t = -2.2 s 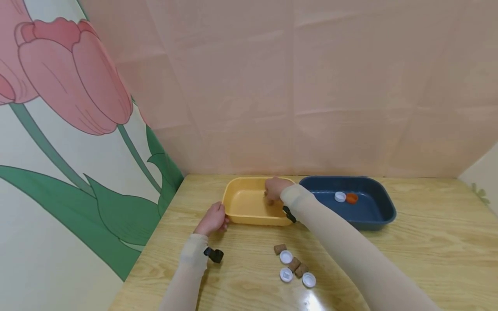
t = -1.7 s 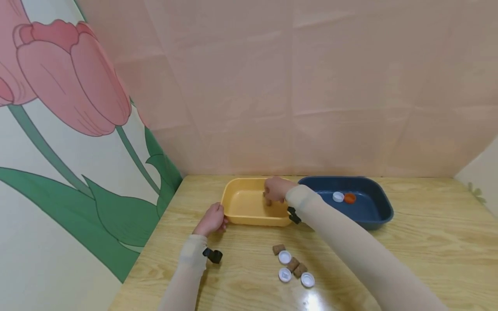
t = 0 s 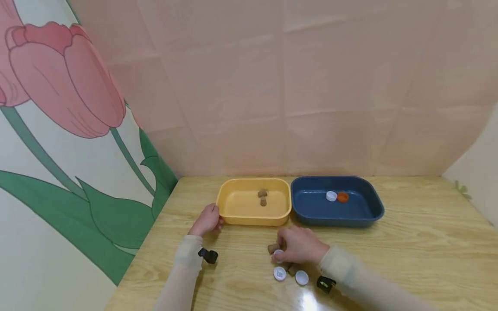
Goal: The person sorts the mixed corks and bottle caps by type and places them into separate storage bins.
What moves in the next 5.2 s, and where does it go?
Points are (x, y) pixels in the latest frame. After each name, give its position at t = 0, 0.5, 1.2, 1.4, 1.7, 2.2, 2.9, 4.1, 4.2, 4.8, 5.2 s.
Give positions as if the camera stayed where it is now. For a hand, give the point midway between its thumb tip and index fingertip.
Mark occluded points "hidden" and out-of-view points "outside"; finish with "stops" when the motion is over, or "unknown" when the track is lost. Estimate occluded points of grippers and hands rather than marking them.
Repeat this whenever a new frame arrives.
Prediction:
white bottle cap: (279, 255) (278, 254) (280, 253) (281, 252) (282, 248) (290, 238) (315, 208) (332, 187) (332, 187) (331, 188) (327, 188)
right hand: (287, 253) (286, 256) (288, 257) (290, 256) (291, 251) (299, 241) (323, 212) (341, 191) stops

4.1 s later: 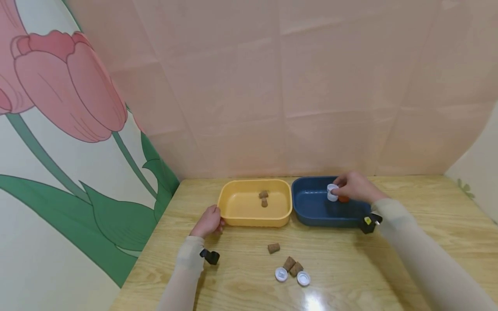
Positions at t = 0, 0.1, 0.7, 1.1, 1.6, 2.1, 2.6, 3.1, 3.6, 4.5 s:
white bottle cap: (332, 187) (332, 187) (332, 189) (328, 188) (322, 192) (320, 193) (322, 195) stops
right hand: (341, 191) (341, 190) (341, 192) (338, 192) (332, 194) (330, 195) (331, 194) (325, 194) (318, 232) (306, 260)

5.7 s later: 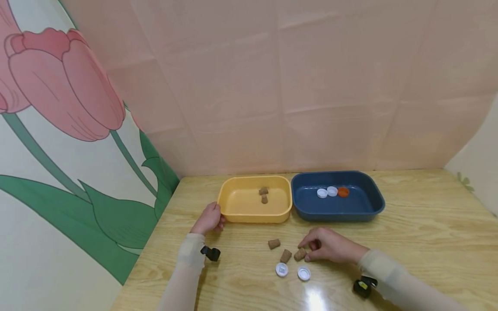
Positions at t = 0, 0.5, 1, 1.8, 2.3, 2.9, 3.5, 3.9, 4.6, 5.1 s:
brown cork: (300, 254) (299, 253) (301, 239) (292, 220) (278, 203) (264, 193) (255, 191) (250, 193) (254, 196) (257, 200)
right hand: (311, 254) (312, 253) (312, 241) (304, 223) (290, 205) (275, 195) (266, 193) (261, 195) (264, 199) (266, 201)

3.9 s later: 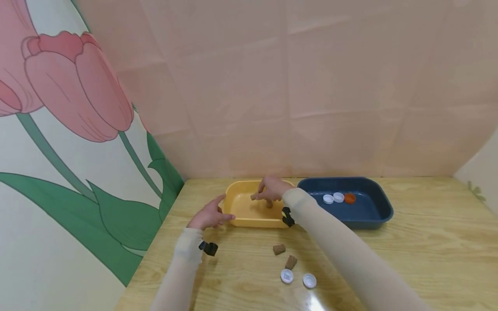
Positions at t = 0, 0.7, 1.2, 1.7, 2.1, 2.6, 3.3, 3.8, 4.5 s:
right hand: (266, 198) (269, 203) (271, 205) (270, 202) (277, 210) (302, 248) (318, 279) stops

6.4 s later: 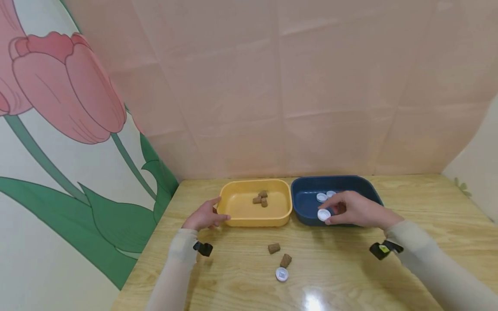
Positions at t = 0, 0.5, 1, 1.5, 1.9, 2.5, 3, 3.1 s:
white bottle cap: (324, 215) (331, 198) (330, 189) (338, 189) (337, 194) (334, 198) (339, 203) hidden
right hand: (332, 218) (337, 202) (338, 191) (346, 192) (346, 196) (343, 200) (344, 200) unknown

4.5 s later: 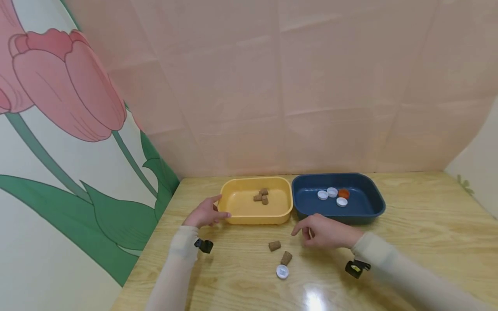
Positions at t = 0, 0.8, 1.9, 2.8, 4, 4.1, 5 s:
brown cork: (286, 258) (286, 257) (287, 257) (292, 239) (285, 194) (284, 192) (267, 182)
right hand: (308, 239) (298, 257) (298, 256) (303, 240) (297, 195) (296, 192) (279, 184)

